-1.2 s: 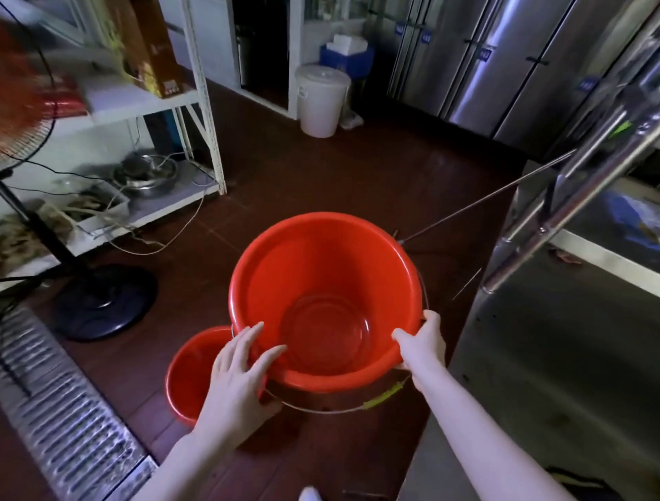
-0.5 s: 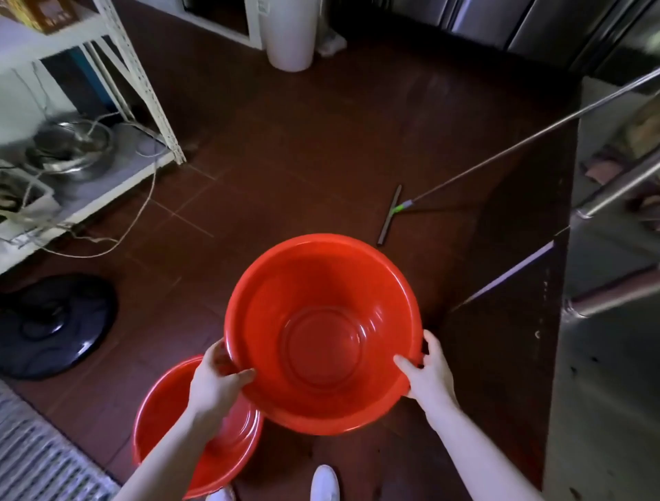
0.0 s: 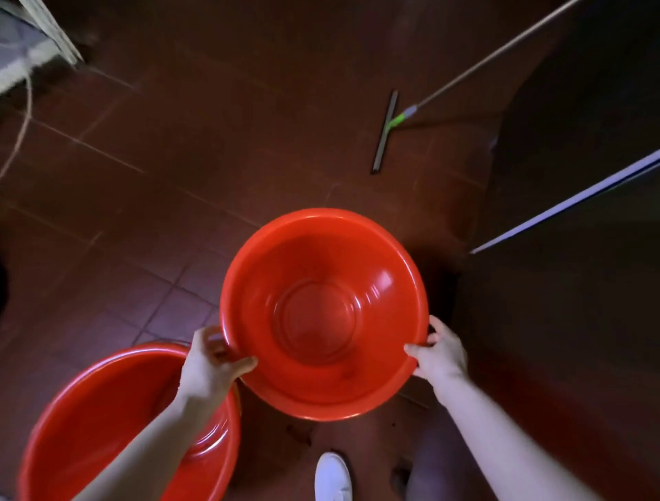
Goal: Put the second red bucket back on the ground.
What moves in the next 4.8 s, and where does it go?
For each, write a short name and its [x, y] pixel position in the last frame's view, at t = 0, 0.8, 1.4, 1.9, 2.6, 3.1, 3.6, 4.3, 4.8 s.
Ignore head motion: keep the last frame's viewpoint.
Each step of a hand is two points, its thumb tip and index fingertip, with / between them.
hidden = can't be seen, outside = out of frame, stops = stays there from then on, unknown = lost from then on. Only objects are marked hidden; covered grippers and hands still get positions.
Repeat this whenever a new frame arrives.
red plastic bucket: [324, 314] [326, 287] [354, 290] [406, 302] stops
red plastic bucket: [130, 434] [130, 434] [130, 434] [130, 434] [130, 434] [167, 411] [233, 395] [329, 402] [342, 415]
left hand: [255, 366]/[227, 334] [279, 330]/[254, 292] [314, 358]/[301, 311] [367, 358]/[357, 314] [175, 441]/[166, 398] outside outside outside outside
right hand: [401, 350]/[415, 317] [380, 313]/[390, 287] [391, 347]/[387, 336] [437, 368]/[433, 351] [284, 430]/[285, 409] outside outside/[256, 500] outside outside

